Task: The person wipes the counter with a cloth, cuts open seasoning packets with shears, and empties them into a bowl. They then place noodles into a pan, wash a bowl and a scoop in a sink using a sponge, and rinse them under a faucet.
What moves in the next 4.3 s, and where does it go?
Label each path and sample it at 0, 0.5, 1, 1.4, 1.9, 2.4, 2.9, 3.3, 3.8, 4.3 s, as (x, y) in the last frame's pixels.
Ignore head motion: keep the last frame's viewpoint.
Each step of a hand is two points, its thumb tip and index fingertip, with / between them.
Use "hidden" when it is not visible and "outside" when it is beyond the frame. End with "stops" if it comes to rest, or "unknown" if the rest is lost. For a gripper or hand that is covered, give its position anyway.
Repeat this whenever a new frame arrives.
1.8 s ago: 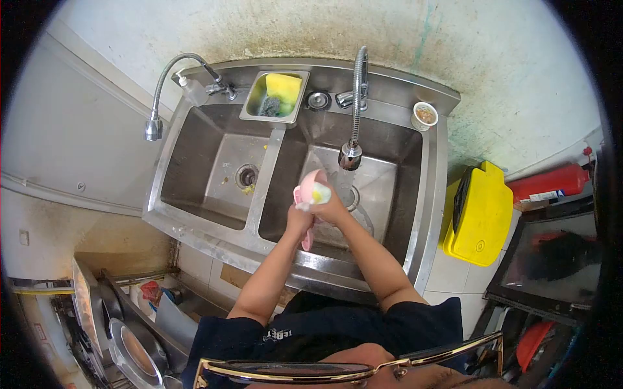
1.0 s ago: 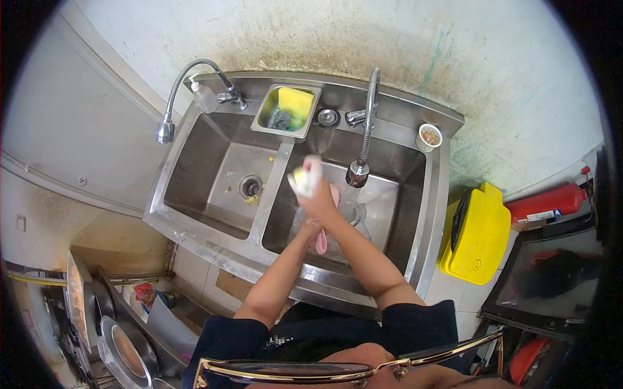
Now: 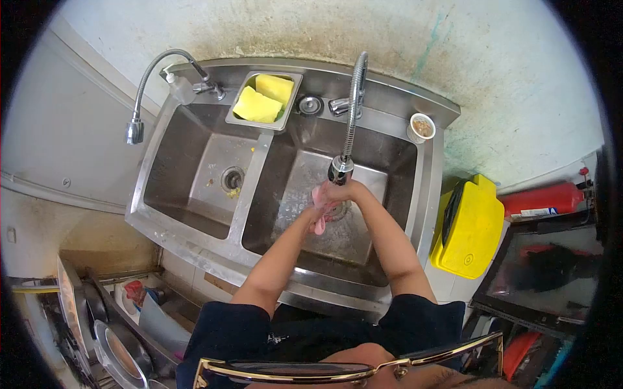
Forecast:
pink plastic scoop: (322, 201) (329, 206) (313, 210) (332, 200) (336, 192) (329, 194) (330, 203) (325, 208) (306, 217) (299, 219)
flexible chrome faucet sprayer: (341, 168) (341, 168) (341, 168) (337, 172) (343, 168) (322, 179) (334, 171) (333, 166) (326, 172) (326, 172)
left hand: (328, 199)/(331, 199) (329, 195)/(337, 198) (303, 206)/(313, 214) (325, 191)/(334, 196) (325, 185)/(338, 192) (327, 203)/(322, 195) (304, 221)/(312, 208) (292, 225)/(303, 210) (274, 232)/(281, 218) (269, 235)/(275, 221)
right hand: (320, 196)/(319, 198) (327, 203)/(326, 197) (301, 180)/(303, 181) (333, 159)/(324, 153) (333, 164)/(332, 160) (317, 170)/(313, 167) (326, 164)/(323, 162) (324, 164)/(322, 162) (310, 198)/(311, 190) (302, 195)/(303, 195)

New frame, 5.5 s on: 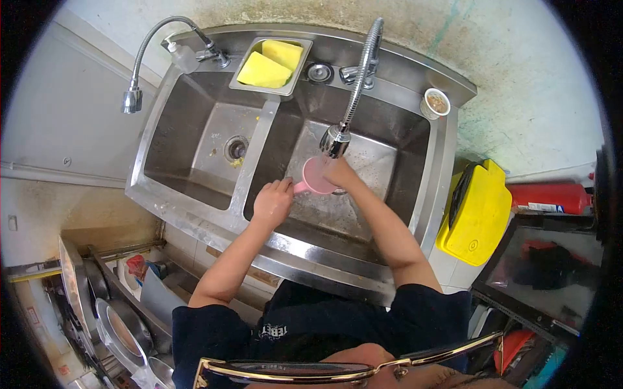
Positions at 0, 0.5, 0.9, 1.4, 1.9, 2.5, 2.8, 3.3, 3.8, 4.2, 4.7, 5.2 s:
pink plastic scoop: (317, 177) (324, 186) (335, 164) (327, 170) (278, 154) (259, 169) (276, 170) (256, 178) (257, 168) (288, 172) (293, 209) (275, 291)
flexible chrome faucet sprayer: (336, 140) (336, 140) (340, 131) (334, 140) (343, 142) (343, 142) (369, 158) (343, 107) (333, 145) stops
left hand: (290, 195)/(290, 185) (313, 194)/(308, 189) (320, 162)/(334, 172) (326, 183)/(317, 182) (275, 191)/(273, 186) (254, 206)/(256, 206) (265, 203)/(269, 207) (247, 214)/(255, 221) (256, 204)/(259, 210) (290, 213)/(283, 202) (288, 251)/(273, 241) (290, 317)/(278, 309)
right hand: (313, 164)/(315, 161) (346, 134)/(337, 125) (329, 131)/(331, 120) (329, 136)/(333, 124) (306, 160)/(311, 152) (346, 137)/(331, 138) (365, 154)/(362, 142) (335, 116)/(339, 100) (325, 171)/(323, 155) (335, 67)/(337, 61) (330, 92)/(341, 65) (330, 68)/(328, 49)

